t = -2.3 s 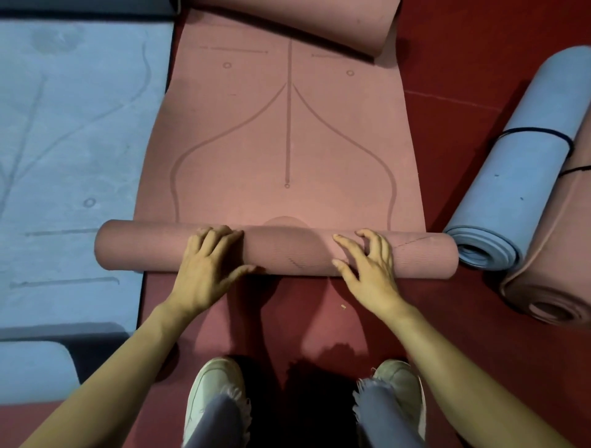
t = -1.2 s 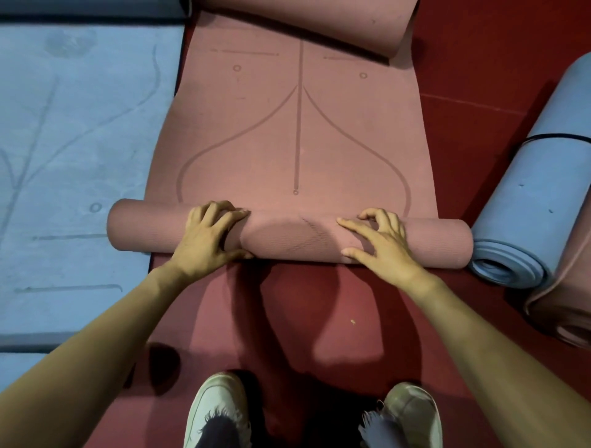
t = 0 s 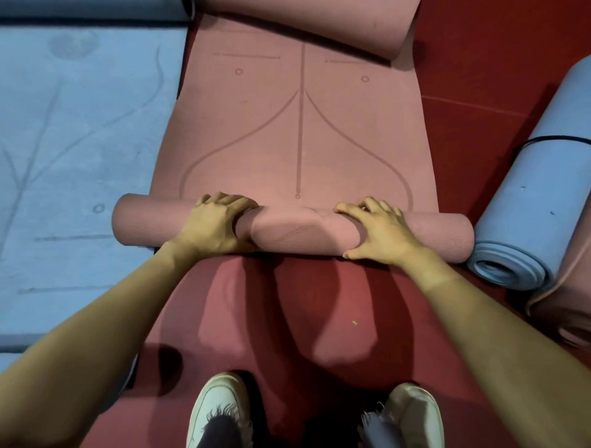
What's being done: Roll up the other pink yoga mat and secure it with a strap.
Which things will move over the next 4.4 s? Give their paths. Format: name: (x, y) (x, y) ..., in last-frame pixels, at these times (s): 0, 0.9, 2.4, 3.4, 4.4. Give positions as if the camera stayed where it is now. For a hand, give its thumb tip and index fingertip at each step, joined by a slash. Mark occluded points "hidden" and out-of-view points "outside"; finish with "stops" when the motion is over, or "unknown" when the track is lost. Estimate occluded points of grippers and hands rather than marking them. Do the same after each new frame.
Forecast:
pink yoga mat: (295, 155) (288, 195) (291, 167) (291, 153) (291, 182)
left hand: (260, 250)/(256, 210) (241, 300)/(233, 255) (258, 251)/(243, 218) (253, 252)/(253, 197) (256, 302)/(255, 252)
right hand: (343, 255)/(337, 206) (332, 309)/(329, 257) (340, 246)/(346, 229) (339, 248)/(335, 205) (342, 309)/(341, 258)

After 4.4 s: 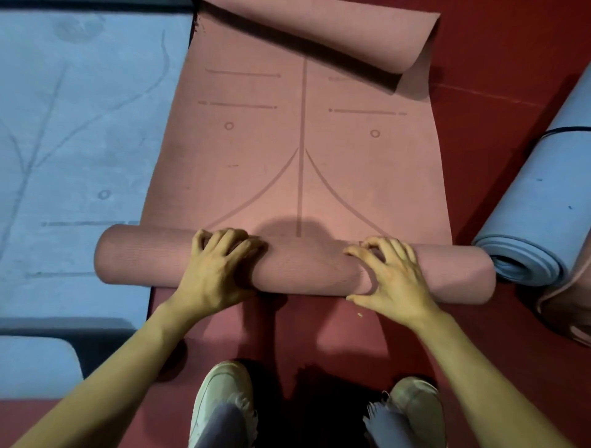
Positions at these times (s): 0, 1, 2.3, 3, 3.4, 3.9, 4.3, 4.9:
pink yoga mat: (299, 171) (301, 160) (303, 146) (302, 136) (303, 130) (301, 131) (296, 176) (293, 187)
left hand: (261, 292)/(261, 242) (255, 244)/(242, 227) (262, 214)/(254, 208) (264, 227)/(255, 184) (263, 227)/(256, 176) (262, 228)/(261, 181) (255, 285)/(251, 235) (253, 279)/(251, 226)
right hand: (348, 301)/(349, 250) (354, 254)/(353, 232) (352, 225)/(347, 212) (348, 197)/(355, 187) (342, 227)/(346, 178) (346, 234)/(344, 180) (348, 296)/(345, 239) (342, 281)/(343, 228)

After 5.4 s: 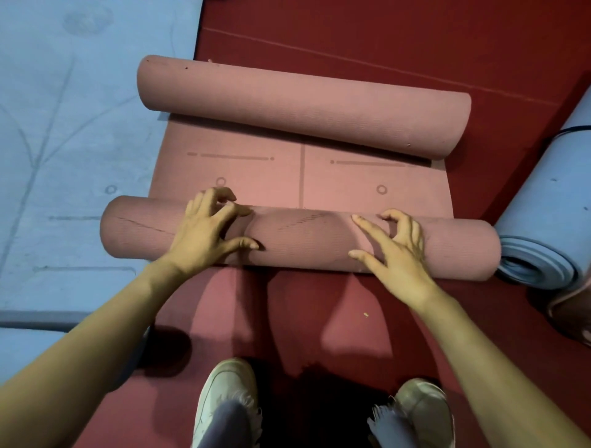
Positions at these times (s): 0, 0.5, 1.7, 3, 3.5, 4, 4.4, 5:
pink yoga mat: (301, 176) (301, 173) (301, 164) (301, 211) (301, 206) (301, 207) (301, 201) (303, 179)
left hand: (260, 240)/(246, 209) (260, 216)/(252, 209) (267, 212)/(255, 177) (266, 282)/(259, 224) (268, 252)/(251, 209) (271, 263)/(253, 218) (268, 257)/(254, 210) (268, 212)/(258, 184)
right hand: (350, 248)/(357, 215) (352, 227)/(355, 221) (346, 223)/(344, 189) (346, 287)/(344, 227) (346, 258)/(358, 218) (370, 196)/(383, 200) (357, 193)/(372, 171) (340, 215)/(349, 188)

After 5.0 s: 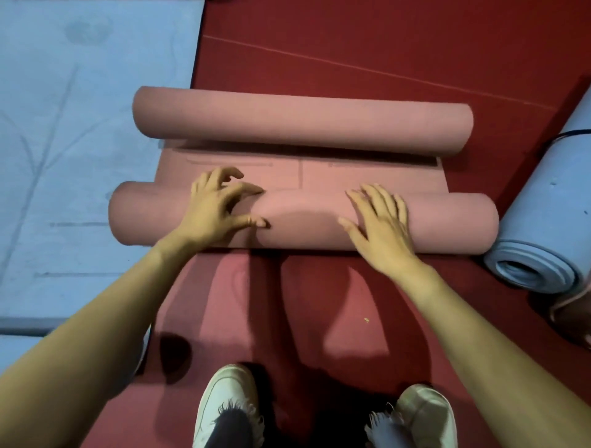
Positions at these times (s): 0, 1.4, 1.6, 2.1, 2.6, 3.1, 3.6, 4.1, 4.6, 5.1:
pink yoga mat: (303, 185) (302, 197) (297, 222) (292, 233) (293, 202) (293, 193) (292, 186) (295, 212) (300, 240) (301, 220)
left hand: (268, 218)/(258, 190) (271, 246)/(266, 195) (264, 276)/(259, 221) (256, 287)/(256, 227) (252, 203)/(251, 202) (261, 243)/(250, 182) (261, 228)/(259, 172) (262, 258)/(261, 201) (260, 291)/(261, 227) (264, 248)/(263, 210)
right hand: (340, 220)/(349, 193) (344, 251)/(339, 192) (341, 277)/(335, 218) (330, 223)/(339, 214) (325, 243)/(336, 193) (327, 224)/(329, 184) (335, 232)/(331, 169) (341, 260)/(334, 197) (333, 257)/(343, 219) (342, 211)/(345, 188)

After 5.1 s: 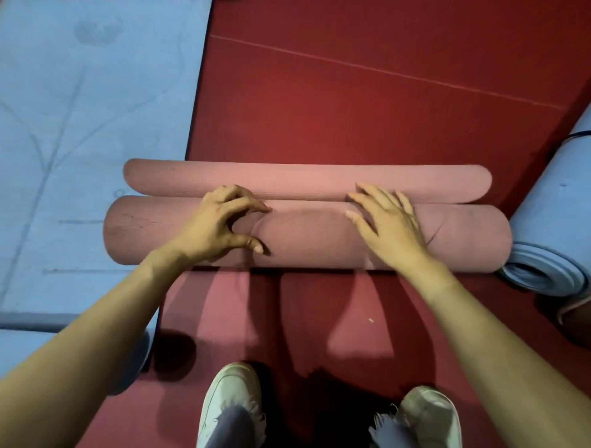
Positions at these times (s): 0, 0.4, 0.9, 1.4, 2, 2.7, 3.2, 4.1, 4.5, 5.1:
pink yoga mat: (307, 220) (305, 212) (306, 197) (305, 185) (305, 190) (299, 236) (299, 212) (289, 233) (281, 215) (291, 218)
left hand: (269, 247)/(269, 209) (264, 220)/(262, 203) (277, 217)/(264, 174) (271, 231)/(271, 168) (271, 222)/(271, 175) (259, 263)/(255, 220) (292, 255)/(299, 202) (282, 269)/(289, 205) (333, 259)/(347, 214) (359, 266)/(368, 200)
right hand: (347, 211)/(350, 188) (335, 211)/(345, 189) (324, 207)/(334, 170) (343, 228)/(342, 164) (349, 232)/(344, 172) (347, 265)/(346, 221) (343, 224)/(349, 184) (335, 268)/(332, 200) (356, 228)/(350, 202) (419, 263)/(427, 211)

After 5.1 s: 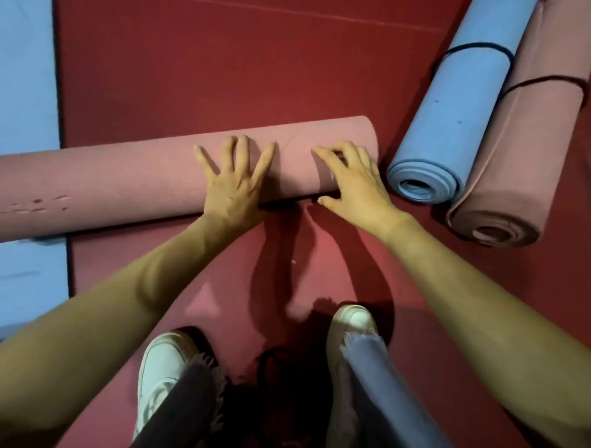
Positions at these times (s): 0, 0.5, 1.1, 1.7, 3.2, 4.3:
pink yoga mat: (185, 177) (157, 192) (115, 209) (110, 208) (133, 184) (113, 184)
black elastic strap loop: (282, 388) (282, 388) (282, 388) (283, 401) (342, 203) (297, 181)
left hand: (271, 214)/(263, 146) (230, 213)/(231, 165) (266, 242)/(256, 192) (239, 249)/(253, 190) (269, 222)/(260, 155) (213, 223)/(201, 155)
right hand: (320, 198)/(317, 145) (324, 217)/(325, 169) (292, 240)/(295, 208) (268, 345)/(269, 338) (342, 197)/(344, 196) (283, 149)/(284, 137)

